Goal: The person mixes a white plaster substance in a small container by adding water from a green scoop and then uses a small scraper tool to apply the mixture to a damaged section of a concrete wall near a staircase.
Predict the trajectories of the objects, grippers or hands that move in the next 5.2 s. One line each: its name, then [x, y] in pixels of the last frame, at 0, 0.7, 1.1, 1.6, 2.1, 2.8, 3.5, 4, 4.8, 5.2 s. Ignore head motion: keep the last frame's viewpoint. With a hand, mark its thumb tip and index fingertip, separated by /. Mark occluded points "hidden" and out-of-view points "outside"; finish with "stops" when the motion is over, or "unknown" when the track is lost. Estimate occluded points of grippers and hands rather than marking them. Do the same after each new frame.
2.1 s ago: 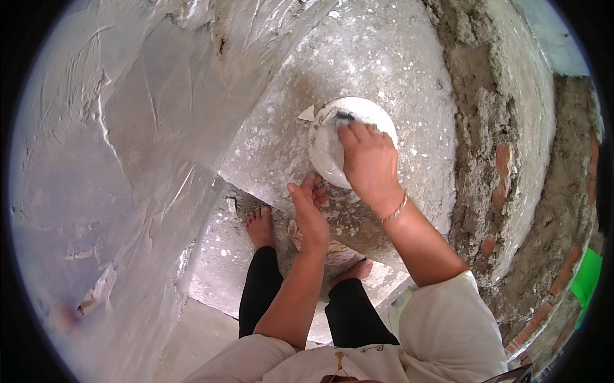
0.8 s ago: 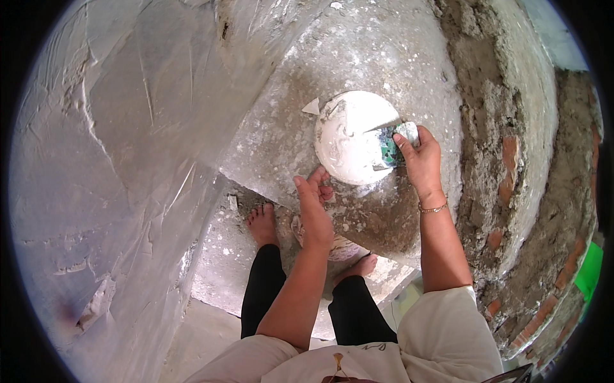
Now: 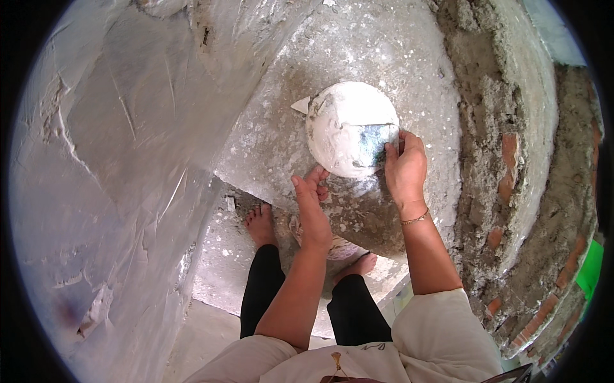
small green-patterned plaster scraper: [374, 145] [366, 134] [373, 136] [401, 149] [396, 126] outside outside [338, 3] [369, 1] outside
left hand: [291, 177]/[322, 165] [294, 178]/[325, 165] [294, 178]/[325, 168] [222, 204]/[232, 203] [211, 179]/[223, 184] [214, 175]/[223, 190] [213, 176]/[218, 193] stops
right hand: [392, 146]/[400, 133] [379, 129]/[383, 118] [391, 135]/[391, 126] [419, 155]/[414, 133] [416, 138]/[416, 119] outside outside [365, 10]/[358, 5] [387, 14]/[383, 5] outside

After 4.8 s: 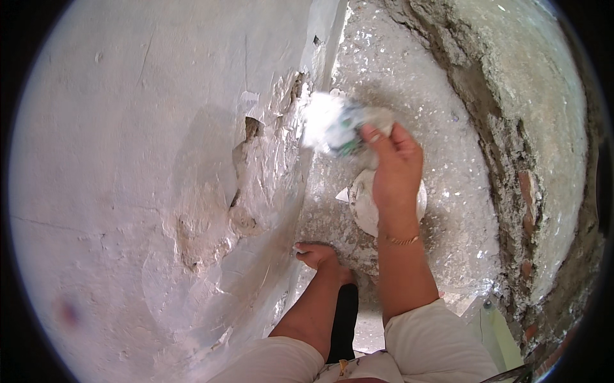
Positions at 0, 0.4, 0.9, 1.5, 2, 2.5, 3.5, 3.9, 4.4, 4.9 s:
small green-patterned plaster scraper: [343, 125] [310, 95] [323, 91] [317, 155] [294, 171] [300, 161] [303, 140] [256, 227] [285, 158] [274, 155]
right hand: [361, 131]/[357, 120] [303, 102]/[309, 104] [327, 98]/[326, 93] [327, 165]/[328, 165] [295, 175]/[297, 174] [300, 170]/[305, 171] [303, 168]/[308, 152] [272, 252]/[268, 226] [299, 158]/[294, 147] [279, 183]/[279, 153]

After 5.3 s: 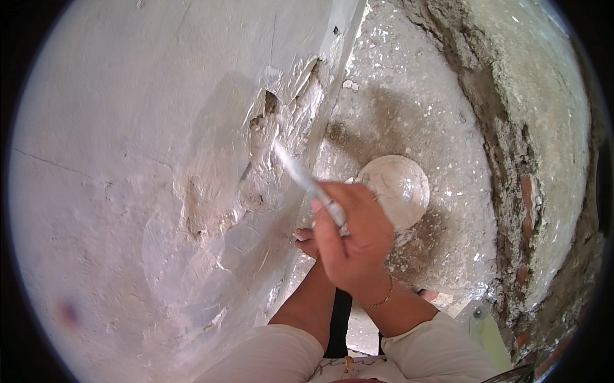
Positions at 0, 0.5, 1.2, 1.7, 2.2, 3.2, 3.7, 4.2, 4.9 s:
small green-patterned plaster scraper: [307, 184] [320, 203] [334, 145] [329, 109] [332, 65] [373, 56] [378, 46] [376, 30] [375, 40]
right hand: [315, 206]/[316, 177] [312, 210]/[309, 187] [338, 162]/[338, 141] [331, 120]/[334, 104] [334, 82]/[331, 63] [383, 63]/[375, 50] [374, 63]/[371, 46] [386, 40]/[381, 32] [374, 51]/[373, 38]

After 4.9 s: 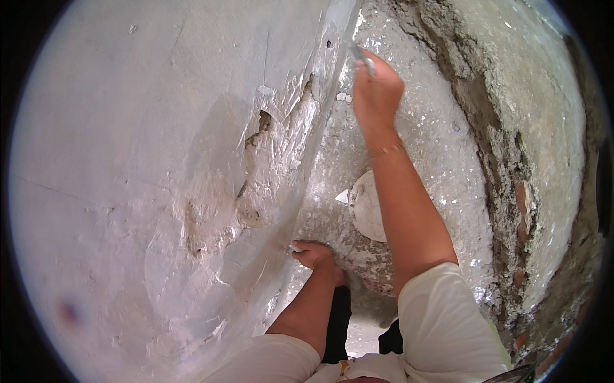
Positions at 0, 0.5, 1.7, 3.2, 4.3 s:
small green-patterned plaster scraper: [361, 56] [362, 48] [331, 106] [410, 193] [408, 220]
left hand: [292, 241]/[292, 251] [292, 243]/[294, 252] [292, 244]/[292, 253] [340, 231]/[349, 223] [335, 223]/[353, 222]
right hand: [360, 67]/[359, 54] [380, 46]/[375, 41] [339, 115]/[341, 101] [419, 188]/[423, 174] [415, 228]/[425, 218]

